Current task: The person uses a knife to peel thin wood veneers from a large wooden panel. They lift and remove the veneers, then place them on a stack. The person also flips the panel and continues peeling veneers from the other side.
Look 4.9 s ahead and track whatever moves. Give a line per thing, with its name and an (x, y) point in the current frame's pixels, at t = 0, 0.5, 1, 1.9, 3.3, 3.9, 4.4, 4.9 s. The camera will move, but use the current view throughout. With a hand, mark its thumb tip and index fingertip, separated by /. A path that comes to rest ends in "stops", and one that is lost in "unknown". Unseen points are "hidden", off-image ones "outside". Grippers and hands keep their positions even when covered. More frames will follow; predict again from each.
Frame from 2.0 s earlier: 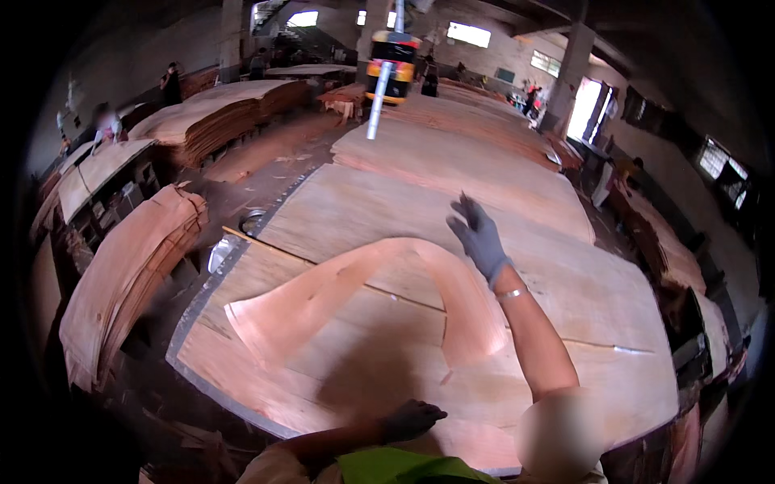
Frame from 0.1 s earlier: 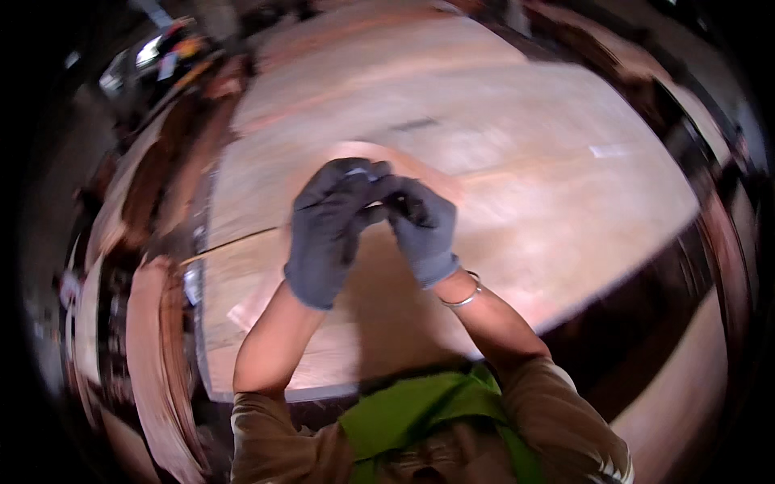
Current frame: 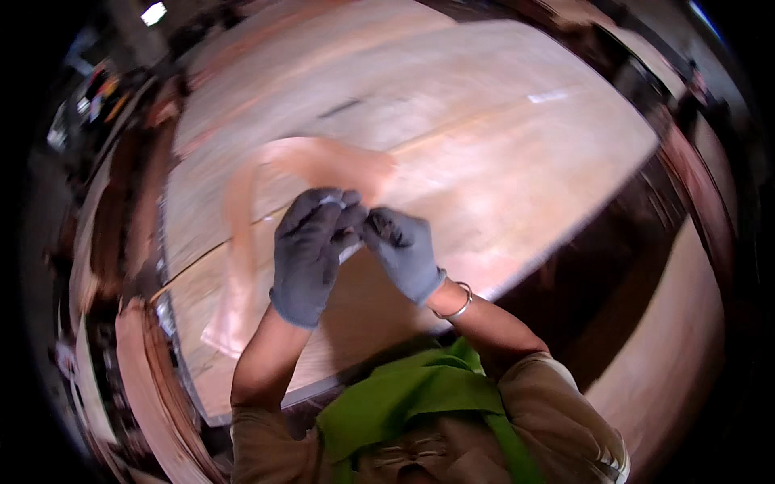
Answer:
dark knife: hidden (544, 315) (531, 287) (509, 280) (216, 387) (222, 381) (223, 363) (232, 384)
white tape strip: (348, 236) (540, 302) (529, 282) (513, 310) (223, 424) (221, 415) (215, 400) (203, 390)
left hand: (331, 209)/(338, 195) (484, 302)/(493, 291) (496, 286)/(513, 274) (484, 290)/(497, 268) (316, 400)/(320, 389) (216, 395)/(215, 389) (209, 381)/(209, 373) (212, 381)/(208, 371)
right hand: (368, 234)/(368, 221) (530, 322)/(527, 323) (514, 289)/(510, 291) (497, 289)/(493, 282) (213, 379)/(204, 378) (225, 394)/(222, 389) (225, 367)/(225, 367) (228, 392)/(232, 394)

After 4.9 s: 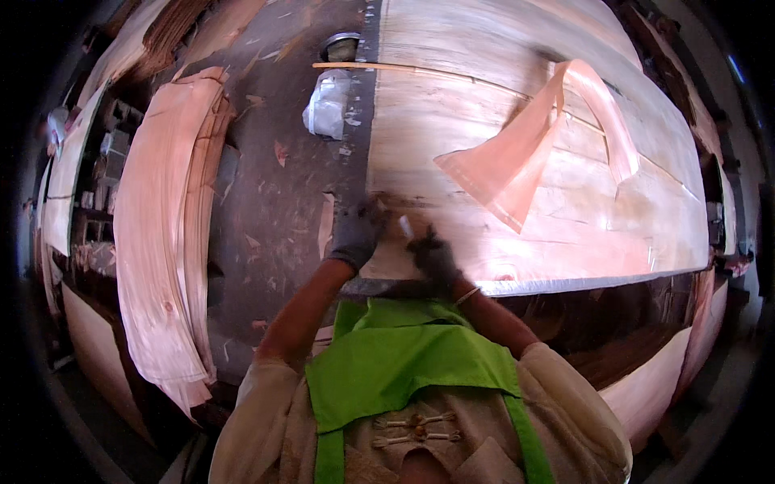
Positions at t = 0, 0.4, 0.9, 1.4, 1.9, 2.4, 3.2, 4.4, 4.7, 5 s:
large pale veneer sheet: (515, 115) (515, 115) (515, 115) (515, 115) (515, 115) (515, 115) (515, 115) (628, 173) (623, 170) (631, 175)
dark knife: (430, 235) (456, 215) (491, 258) (543, 266) (549, 226) (556, 257) (607, 227) (598, 289) (609, 266) (605, 256)
white tape strip: (406, 227) (440, 223) (470, 250) (528, 256) (538, 229) hidden hidden hidden hidden hidden
left hand: (381, 219)/(382, 201) (419, 225)/(435, 205) (466, 213)/(463, 187) (483, 126)/(479, 108) (528, 232)/(540, 221) (533, 225)/(540, 216) (605, 237)/(618, 228) (567, 238)/(563, 233) (564, 213)/(559, 211) (576, 214)/(572, 210)
right hand: (413, 244)/(410, 249) (440, 223)/(444, 203) (475, 262)/(472, 266) (533, 265)/(528, 270) (540, 227)/(535, 224) (550, 254)/(543, 259) (608, 231)/(607, 230) (592, 291)/(590, 288) (607, 276)/(612, 266) (603, 264)/(607, 248)

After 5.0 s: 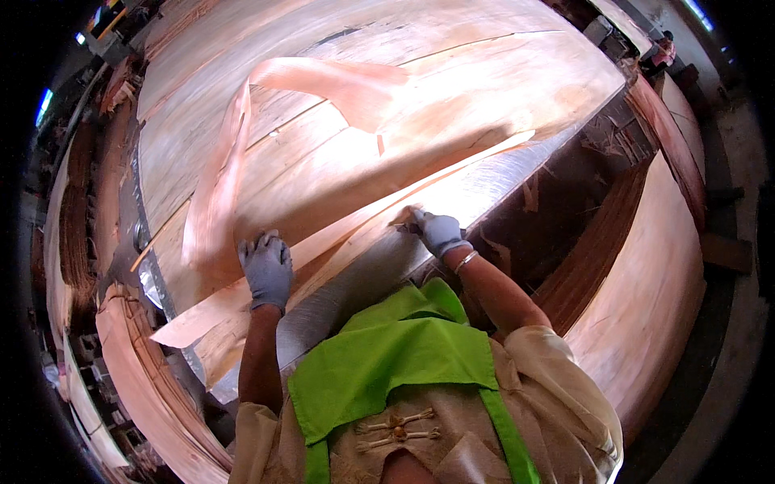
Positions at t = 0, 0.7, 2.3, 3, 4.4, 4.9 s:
pink veneer strip: (262, 70) (262, 70) (262, 70) (262, 70) (243, 95) (249, 108)
large pale veneer sheet: (333, 131) (329, 126) (370, 92) (343, 109) (300, 97) (300, 97)
dark knife: (418, 215) (414, 221) hidden hidden (379, 60) (421, 34)
long pale veneer offcut: (345, 254) (363, 234) (366, 279) (366, 279) hidden hidden
left hand: (284, 248)/(280, 247) (275, 210)/(269, 203) (311, 248)/(303, 241) (295, 254)/(296, 248) (264, 206)/(236, 214) (225, 220)/(220, 223)
right hand: (423, 226)/(414, 206) (385, 225)/(384, 223) (546, 120)/(546, 127) (555, 117)/(553, 122) (385, 72)/(378, 62) (424, 30)/(423, 29)

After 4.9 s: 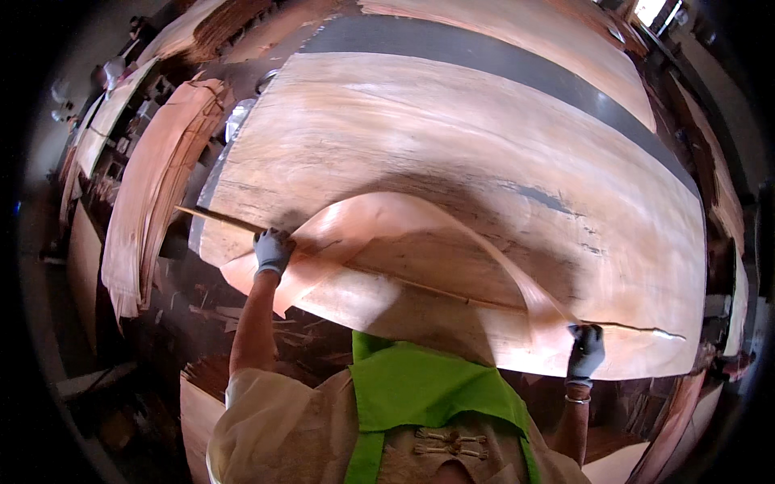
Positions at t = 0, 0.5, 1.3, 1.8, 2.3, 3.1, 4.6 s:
pink veneer strip: (394, 208) (424, 259) (481, 198) (450, 220) (459, 226) (429, 215) (443, 231)
dark knife: (578, 330) (616, 328) (626, 259) (598, 276) (601, 279) (566, 232) (447, 165)
left hand: (292, 244)/(287, 238) (245, 182)/(247, 177) (296, 147)/(294, 142) (325, 148)/(324, 144) (341, 144)/(333, 139) (390, 178)/(387, 152) (424, 165)/(420, 145)
right hand: (583, 331)/(583, 329) (619, 332)/(622, 329) (615, 251)/(615, 252) (584, 274)/(588, 275) (590, 277)/(593, 279) (558, 233)/(561, 225) (453, 167)/(455, 169)

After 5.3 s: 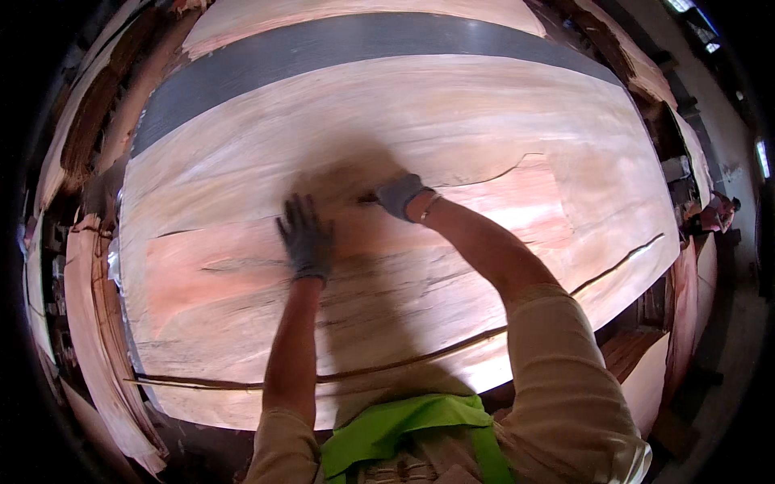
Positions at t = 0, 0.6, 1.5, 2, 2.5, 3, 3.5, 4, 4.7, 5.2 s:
dark knife: (368, 198) (482, 186) (445, 208) (248, 224) (281, 239) (361, 250) (362, 243) (427, 235) (441, 241) (541, 220)
left hand: (329, 218)/(308, 193) (366, 216)/(363, 189) (357, 213)/(337, 191) (241, 246)/(222, 238) (243, 241)/(221, 231) (286, 254)/(275, 231) (336, 239)/(323, 212) (336, 242)/(328, 218) (413, 236)/(412, 210) (407, 239)/(408, 212)
right hand: (383, 200)/(384, 195) (485, 183)/(478, 180) (456, 218)/(444, 202) (260, 235)/(258, 216) (293, 243)/(291, 232) (376, 256)/(373, 248) (383, 242)/(381, 239) (436, 235)/(426, 234) (456, 240)/(448, 238) (550, 218)/(535, 218)

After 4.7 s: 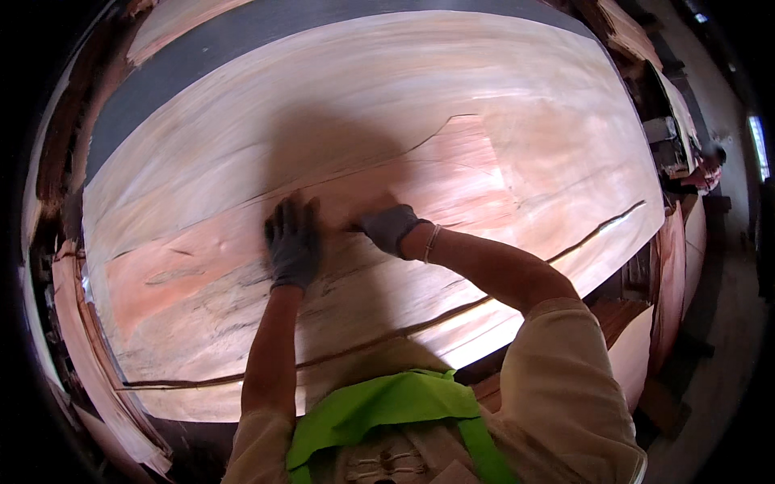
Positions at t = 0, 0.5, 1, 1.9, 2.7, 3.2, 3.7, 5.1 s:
pink veneer strip: (335, 208) (335, 208) (335, 208) (335, 208) (335, 208) (335, 208) (335, 208) (268, 228)
dark knife: (354, 227) (480, 195) (519, 161) (507, 239) (465, 247) (472, 214) (455, 339) (422, 184)
thin veneer offcut with flared end: hidden hidden (423, 160) (398, 193) (337, 246) stops
short pink veneer sliver: hidden hidden hidden hidden (426, 229) (437, 220) (415, 321) hidden
right hand: (368, 226)/(363, 223) (491, 191)/(473, 192) (526, 161)/(518, 155) (507, 254)/(503, 250) (477, 250)/(480, 250) (473, 213)/(472, 206) (459, 322)/(453, 320) (407, 182)/(411, 189)

